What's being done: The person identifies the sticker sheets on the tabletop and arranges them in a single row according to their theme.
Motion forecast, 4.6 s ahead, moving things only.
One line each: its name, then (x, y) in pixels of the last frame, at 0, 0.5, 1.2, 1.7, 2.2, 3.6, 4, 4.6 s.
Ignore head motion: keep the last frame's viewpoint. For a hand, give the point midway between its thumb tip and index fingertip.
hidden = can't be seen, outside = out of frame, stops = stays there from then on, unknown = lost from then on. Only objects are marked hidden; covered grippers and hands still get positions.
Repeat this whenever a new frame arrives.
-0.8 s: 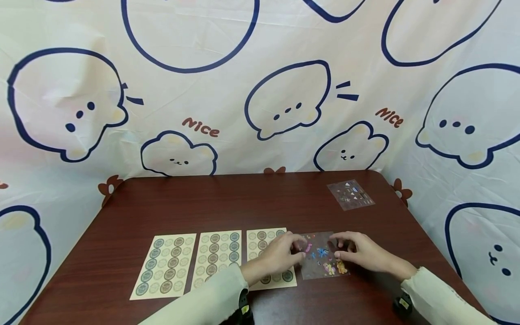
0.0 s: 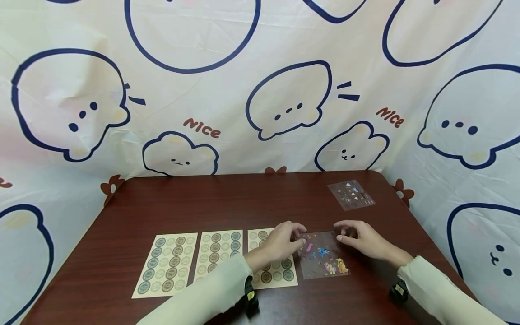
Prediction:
clear sticker sheet with small shiny silver stickers: (351, 195) (351, 195) (351, 195) (351, 195) (351, 195) (345, 195) (334, 198) (325, 202)
left hand: (301, 237) (299, 231) (301, 223) (300, 218) (301, 213) (298, 210) (293, 208) (290, 208)
right hand: (330, 232) (335, 224) (339, 216) (340, 211) (341, 206) (349, 199) (341, 199) (330, 203)

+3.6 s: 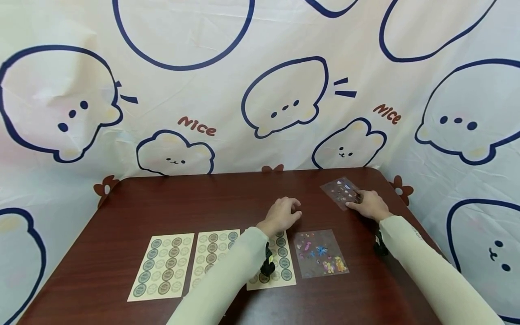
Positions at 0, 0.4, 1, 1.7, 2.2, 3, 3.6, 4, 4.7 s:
clear sticker sheet with small shiny silver stickers: (343, 193) (332, 196) (323, 201) (305, 204) (302, 207) stops
right hand: (347, 197) (339, 197) (328, 201) (311, 203) (307, 206) stops

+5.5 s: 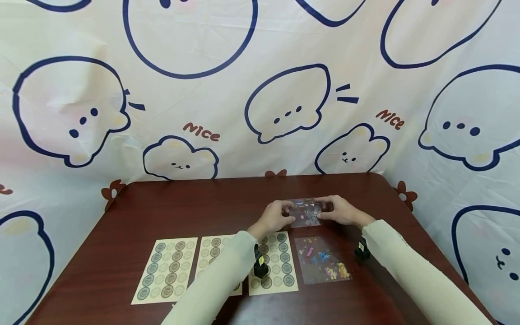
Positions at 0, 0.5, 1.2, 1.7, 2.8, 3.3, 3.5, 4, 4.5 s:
clear sticker sheet with small shiny silver stickers: (306, 212) (307, 214) (309, 218) (313, 220) (323, 229) (328, 231) (330, 232) (334, 235) (339, 238)
left hand: (290, 212) (291, 213) (292, 216) (296, 220) (308, 230) (313, 232) (314, 233) (318, 236) (324, 239)
right hand: (310, 208) (312, 208) (315, 212) (319, 215) (332, 222) (336, 225) (337, 226) (341, 229) (346, 230)

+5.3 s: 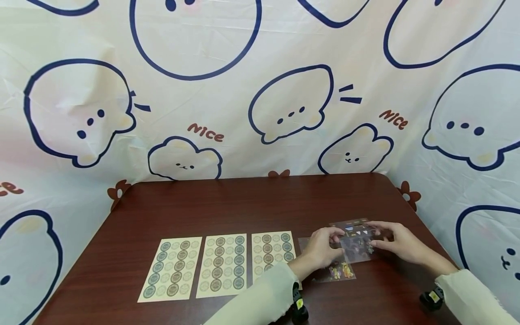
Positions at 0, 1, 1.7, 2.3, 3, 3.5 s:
clear sticker sheet with small shiny silver stickers: (354, 241) (367, 250) stops
left hand: (340, 243) (353, 252) (356, 255) (352, 255) stops
right hand: (362, 232) (376, 239) (376, 245) stops

